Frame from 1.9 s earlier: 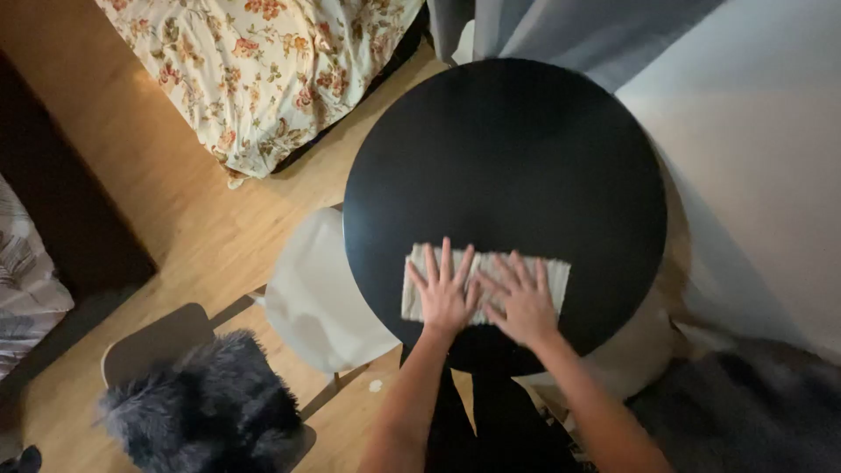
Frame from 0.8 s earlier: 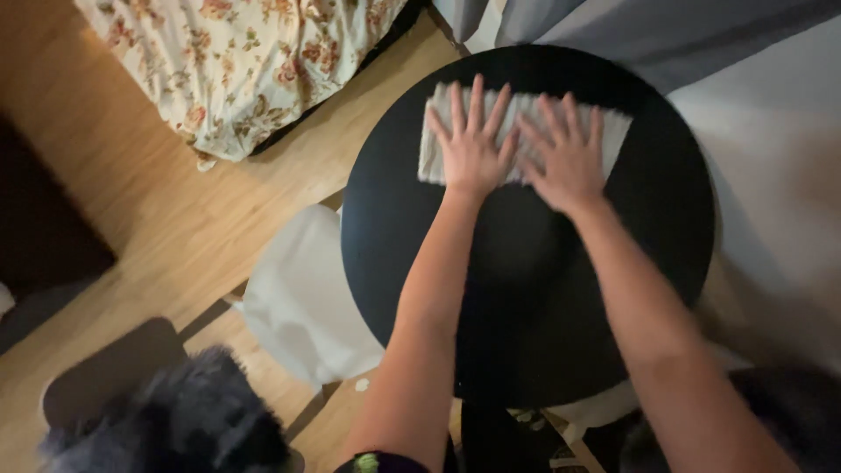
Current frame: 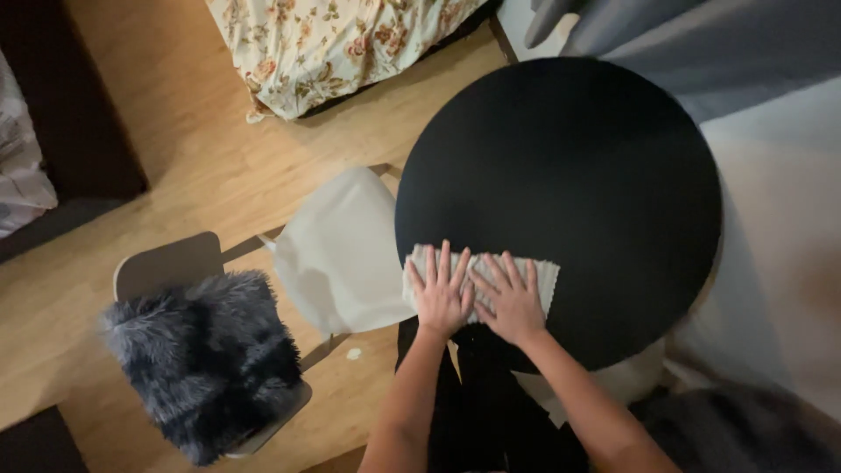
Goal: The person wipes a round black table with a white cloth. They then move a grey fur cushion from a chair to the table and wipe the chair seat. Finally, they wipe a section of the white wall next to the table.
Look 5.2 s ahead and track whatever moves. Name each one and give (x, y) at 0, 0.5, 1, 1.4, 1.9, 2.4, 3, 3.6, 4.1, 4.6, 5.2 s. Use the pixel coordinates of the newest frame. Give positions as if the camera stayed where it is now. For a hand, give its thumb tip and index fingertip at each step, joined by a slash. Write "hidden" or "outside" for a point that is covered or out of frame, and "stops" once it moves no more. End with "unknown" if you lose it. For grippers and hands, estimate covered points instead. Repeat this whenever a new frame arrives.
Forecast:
white ribbed cloth: (478, 288) (471, 174) (478, 145) (491, 298) (551, 285) (613, 179) (618, 188) (562, 335) (622, 276) (671, 197) (542, 329)
left hand: (471, 283)/(470, 250) (468, 166)/(457, 130) (472, 139)/(460, 105) (484, 290)/(483, 258) (549, 280)/(554, 248) (611, 176)/(619, 137) (613, 182)/(622, 146) (555, 332)/(569, 302) (618, 272)/(634, 236) (681, 196)/(689, 158) (536, 324)/(548, 293)
right hand: (474, 305)/(468, 271) (470, 188)/(465, 153) (474, 154)/(473, 115) (490, 311)/(488, 276) (546, 301)/(549, 269) (606, 196)/(621, 157) (610, 198)/(627, 160) (554, 350)/(564, 318) (609, 291)/(631, 258) (665, 206)/(698, 178) (532, 341)/(546, 306)

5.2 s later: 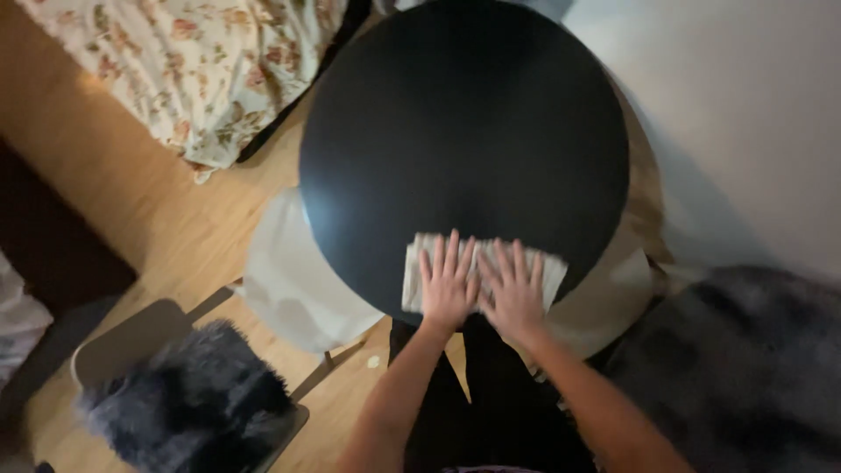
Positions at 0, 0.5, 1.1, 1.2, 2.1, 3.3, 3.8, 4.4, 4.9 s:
white ribbed cloth: (482, 277) (441, 248) (397, 106) (395, 89) (454, 270) (440, 277) (400, 184) (369, 77) (435, 234)
left hand: (475, 274)/(475, 241) (437, 246)/(422, 211) (394, 100)/(372, 64) (391, 85)/(367, 50) (429, 325)/(409, 268) (439, 277)/(428, 248) (401, 178)/(385, 144) (369, 66)/(347, 33) (439, 233)/(432, 199)
right hand: (480, 293)/(476, 254) (446, 265)/(435, 232) (399, 120)/(390, 81) (396, 104)/(388, 59) (471, 313)/(464, 270) (453, 283)/(437, 260) (411, 187)/(394, 161) (370, 63)/(355, 30) (450, 234)/(439, 204)

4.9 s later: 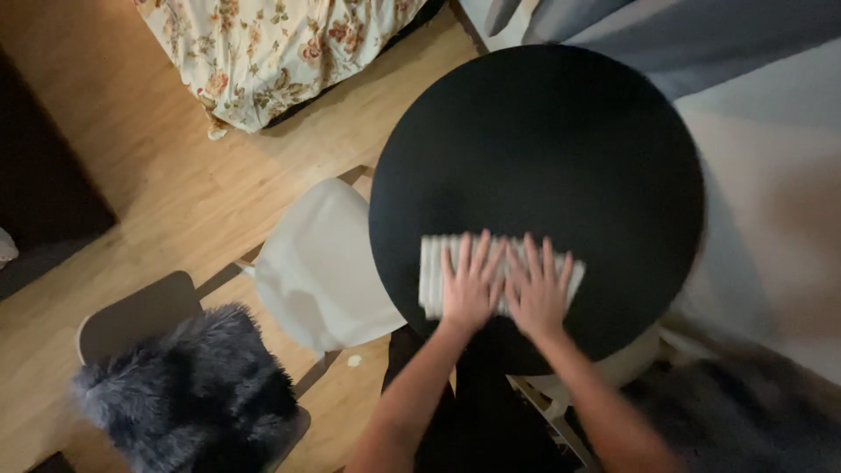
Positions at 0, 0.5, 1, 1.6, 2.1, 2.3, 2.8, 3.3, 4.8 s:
white ribbed cloth: (498, 279) (534, 266) (589, 142) (585, 170) (557, 339) (583, 311) (644, 212) (607, 257) (480, 338)
left hand: (503, 279)/(506, 244) (537, 265)/(546, 229) (593, 137)/(604, 100) (591, 165)/(604, 129) (560, 342)/(561, 304) (586, 317)/(596, 281) (651, 210)/(671, 179) (608, 256)/(626, 225) (481, 334)/(486, 303)
right hand: (510, 280)/(507, 249) (543, 268)/(545, 234) (610, 130)/(624, 96) (594, 167)/(605, 135) (564, 339)/(576, 309) (588, 315)/(601, 285) (658, 208)/(675, 178) (613, 258)/(631, 229) (487, 349)/(484, 319)

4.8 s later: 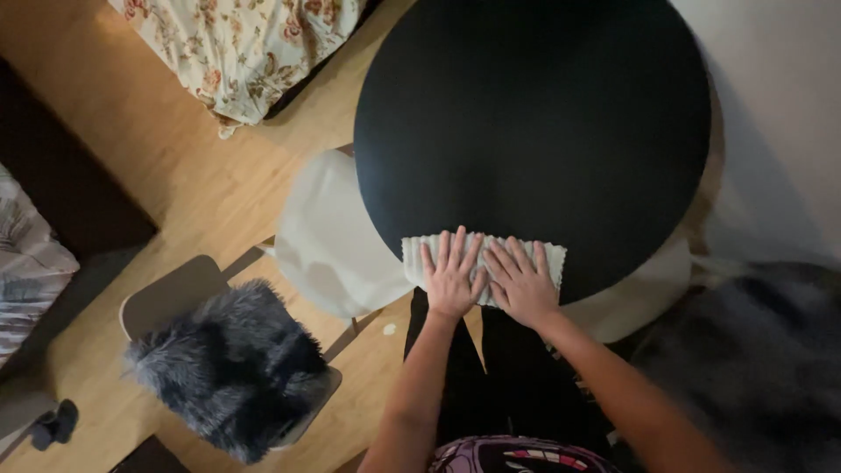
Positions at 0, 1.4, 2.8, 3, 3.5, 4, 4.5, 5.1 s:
white ribbed cloth: (482, 271) (437, 27) (556, 23) (560, 17) (543, 177) (533, 267) (605, 201) (645, 109)
left hand: (484, 268)/(483, 234) (437, 15)/outside (561, 12)/outside (565, 6)/outside (548, 174)/(550, 139) (534, 268)/(537, 235) (606, 204)/(623, 166) (656, 108)/(667, 67)
right hand: (491, 282)/(483, 251) (440, 16)/outside (567, 11)/outside (575, 6)/outside (552, 178)/(555, 142) (541, 274)/(539, 241) (608, 209)/(621, 174) (662, 104)/(681, 68)

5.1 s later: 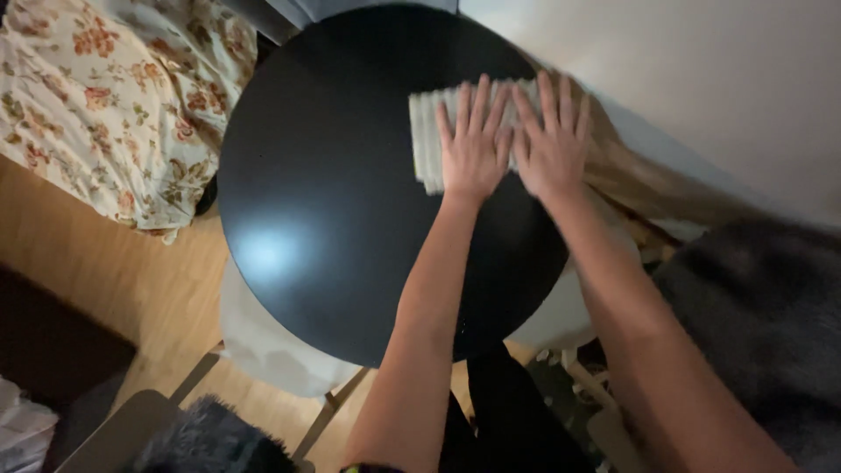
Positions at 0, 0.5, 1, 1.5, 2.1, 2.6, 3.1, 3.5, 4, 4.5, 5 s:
white ribbed cloth: (498, 133) (462, 288) (432, 140) (414, 84) (437, 323) (374, 337) (354, 334) (372, 329) (279, 228) (248, 146) (337, 270)
left hand: (509, 129)/(502, 87) (465, 288)/(457, 252) (434, 130)/(424, 90) (421, 72)/(402, 36) (439, 320)/(431, 289) (371, 334)/(358, 304) (351, 330)/(318, 310) (386, 331)/(345, 311) (277, 218)/(238, 200) (249, 142)/(215, 117) (336, 271)/(321, 236)
right hand: (513, 123)/(515, 85) (472, 285)/(460, 249) (444, 124)/(434, 85) (412, 67)/(414, 30) (445, 319)/(445, 287) (380, 337)/(374, 310) (361, 342)/(338, 320) (387, 340)/(358, 317) (299, 229)/(257, 204) (247, 147)/(225, 110) (354, 277)/(338, 246)

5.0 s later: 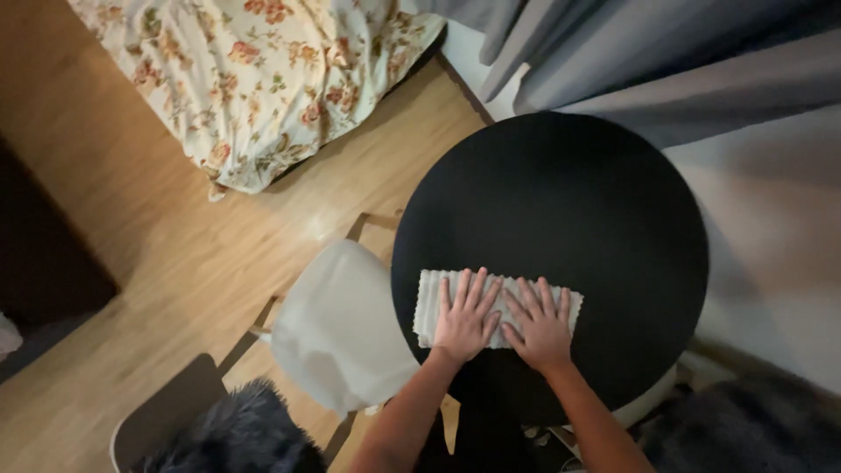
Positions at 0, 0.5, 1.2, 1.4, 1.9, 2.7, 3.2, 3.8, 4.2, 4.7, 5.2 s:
white ribbed cloth: (497, 313) (559, 214) (585, 201) (577, 266) (586, 368) (644, 228) (633, 312) (520, 395) (494, 395) (543, 399) (588, 380)
left hand: (500, 314)/(501, 280) (560, 210)/(573, 177) (584, 200)/(595, 167) (580, 264)/(591, 235) (586, 367)/(593, 336) (646, 224)/(660, 193) (635, 310)/(650, 281) (516, 395)/(521, 365) (491, 391)/(490, 359) (494, 373)/(489, 344) (496, 383)/(499, 382)
right hand: (503, 323)/(502, 291) (562, 225)/(571, 189) (586, 211)/(599, 173) (577, 279)/(588, 245) (590, 372)/(598, 341) (657, 225)/(669, 196) (635, 316)/(654, 291) (524, 399)/(530, 373) (514, 441)/(507, 404) (601, 394)/(621, 365) (669, 406)/(673, 410)

